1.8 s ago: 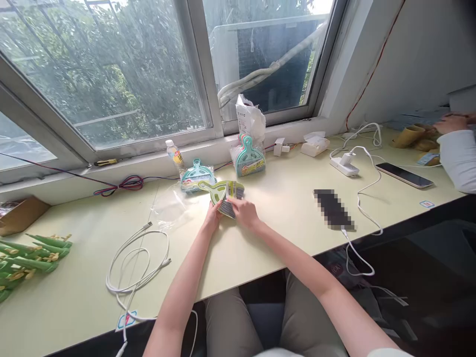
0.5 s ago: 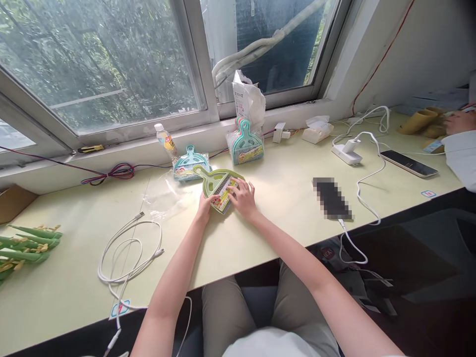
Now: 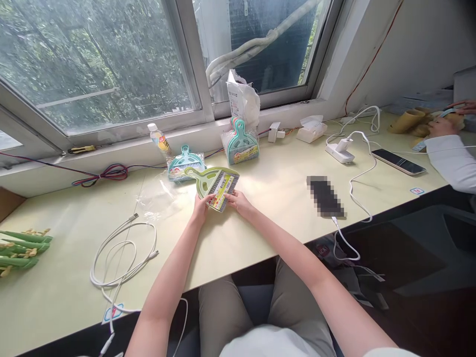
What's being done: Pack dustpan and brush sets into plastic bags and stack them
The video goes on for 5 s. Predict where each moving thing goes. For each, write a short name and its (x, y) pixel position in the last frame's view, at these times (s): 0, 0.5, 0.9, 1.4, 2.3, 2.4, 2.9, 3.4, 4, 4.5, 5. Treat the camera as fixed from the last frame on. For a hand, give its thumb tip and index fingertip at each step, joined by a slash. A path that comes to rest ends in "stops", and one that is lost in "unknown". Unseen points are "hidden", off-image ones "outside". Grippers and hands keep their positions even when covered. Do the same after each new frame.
green dustpan and brush set: (216, 185) (218, 186) (223, 184) (218, 188) (221, 185) stops
clear plastic bag: (157, 199) (157, 199) (157, 199) (153, 206) (179, 171) (179, 171) (193, 174) (204, 176) (210, 180) stops
left hand: (216, 194)/(210, 185) (218, 194)/(212, 185) (180, 189)/(168, 182) (170, 204)/(175, 197) (184, 187)/(162, 185) (179, 185)/(170, 184) (204, 189)/(200, 181) (217, 192)/(221, 188) (220, 194)/(223, 189) (221, 194)/(218, 183) (215, 191)/(211, 180)

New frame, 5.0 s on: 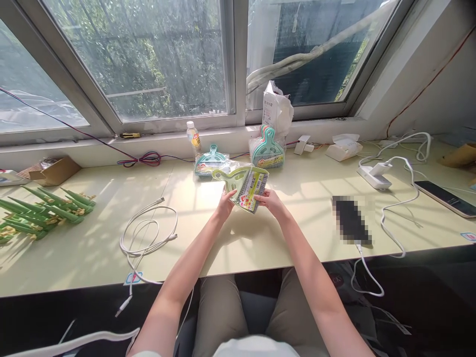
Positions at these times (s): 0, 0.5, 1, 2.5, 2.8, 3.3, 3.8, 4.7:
clear plastic bag: (238, 180) (241, 182) (249, 174) (250, 177) (251, 178) (249, 178) (247, 178) (241, 189)
left hand: (238, 190)/(235, 178) (244, 193)/(248, 189) (251, 192)/(248, 187) (244, 191)/(244, 189) (249, 194)/(250, 190) (241, 187)/(241, 182) (242, 189)/(242, 186) (229, 193)/(230, 192)
right hand: (252, 196)/(252, 192) (251, 195)/(252, 190) (252, 190)/(256, 188) (265, 181)/(268, 184) (263, 185)/(267, 182) (261, 186)/(266, 183) (263, 179)/(261, 186) (258, 197)/(253, 194)

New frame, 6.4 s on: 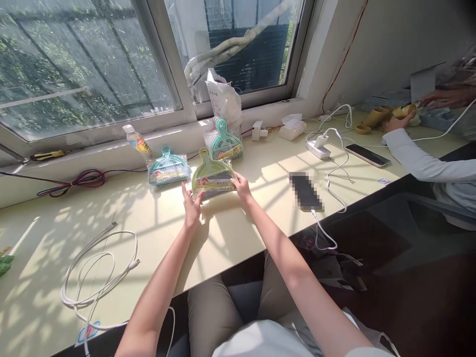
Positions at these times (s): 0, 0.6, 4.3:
green dustpan and brush set: (213, 178) (230, 151) (228, 148)
clear plastic bag: (213, 178) (230, 151) (228, 148)
teal dustpan: (168, 168) (168, 168) (199, 180)
left hand: (206, 192)/(195, 180) (218, 165)/(218, 163) (189, 183)/(189, 184)
right hand: (230, 178)/(227, 172) (247, 158)/(244, 153) (216, 183)/(211, 175)

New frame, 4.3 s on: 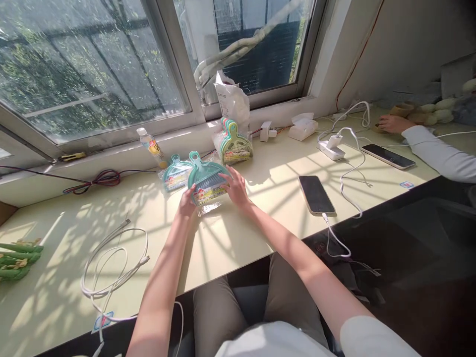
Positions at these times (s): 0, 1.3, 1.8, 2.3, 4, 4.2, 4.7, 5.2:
teal dustpan: (207, 180) (183, 176) (184, 178) (203, 178) (212, 182) (214, 188) (218, 195) (226, 199)
teal hand brush: (208, 184) (188, 178) (188, 179) (207, 181) (217, 184) (218, 190) (230, 195) (257, 194)
colorful label card: (210, 194) (212, 192) (245, 188) (264, 180) stops
clear plastic bag: (210, 201) (161, 200) stops
left hand: (197, 183)/(197, 184) (183, 185)/(186, 184) (183, 187)/(186, 184) (195, 187)/(196, 184) (193, 181)/(201, 178) unknown
right hand: (223, 184)/(219, 175) (220, 199)/(216, 191) (253, 187)/(253, 184) (217, 185)/(222, 182) (229, 178)/(227, 176) (227, 178)/(225, 172) (224, 181)/(224, 184) (252, 181)/(255, 181)

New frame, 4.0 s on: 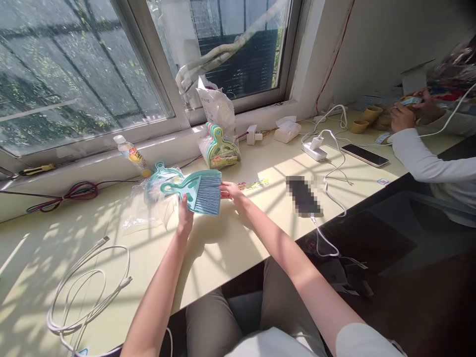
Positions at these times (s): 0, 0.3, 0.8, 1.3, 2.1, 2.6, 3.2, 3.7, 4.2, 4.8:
teal dustpan: (199, 190) (201, 196) (205, 204) (214, 208) (227, 214) (228, 216) (214, 204) (195, 194) (203, 194) (196, 192)
teal hand brush: (205, 192) (206, 199) (218, 203) (246, 199) (231, 217) (231, 219) (217, 208) (199, 196) (205, 197) (199, 195)
colorful label card: (254, 184) (254, 184) (254, 184) (254, 184) (254, 184) (254, 184) (254, 184) (246, 187) (205, 204) (197, 201)
right hand: (216, 185)/(215, 184) (214, 186)/(212, 179) (211, 190)/(212, 192) (241, 187)/(244, 186) (219, 204)/(220, 203) (217, 208)/(219, 207) (221, 184)/(220, 185) (250, 177)/(252, 176) (213, 192)/(215, 191) (211, 190)/(212, 189)

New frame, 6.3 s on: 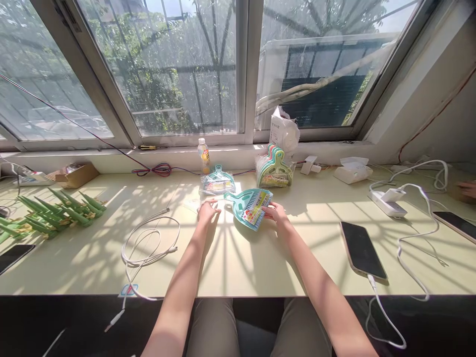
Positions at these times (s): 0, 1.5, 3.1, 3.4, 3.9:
teal dustpan: (250, 207) (247, 200) (254, 195) (250, 200) (241, 213)
teal hand brush: (252, 208) (249, 202) (255, 198) (252, 203) (244, 214)
clear plastic bag: (203, 204) (222, 179) (248, 189) (246, 195) (234, 211)
left hand: (220, 210)/(218, 202) (221, 190)/(213, 184) (239, 197)/(232, 191) (238, 199)/(231, 187) (241, 210)/(242, 211)
right hand: (261, 208)/(263, 204) (254, 206)/(257, 205) (261, 203)/(265, 200) (256, 205)/(260, 202) (249, 214)/(251, 208)

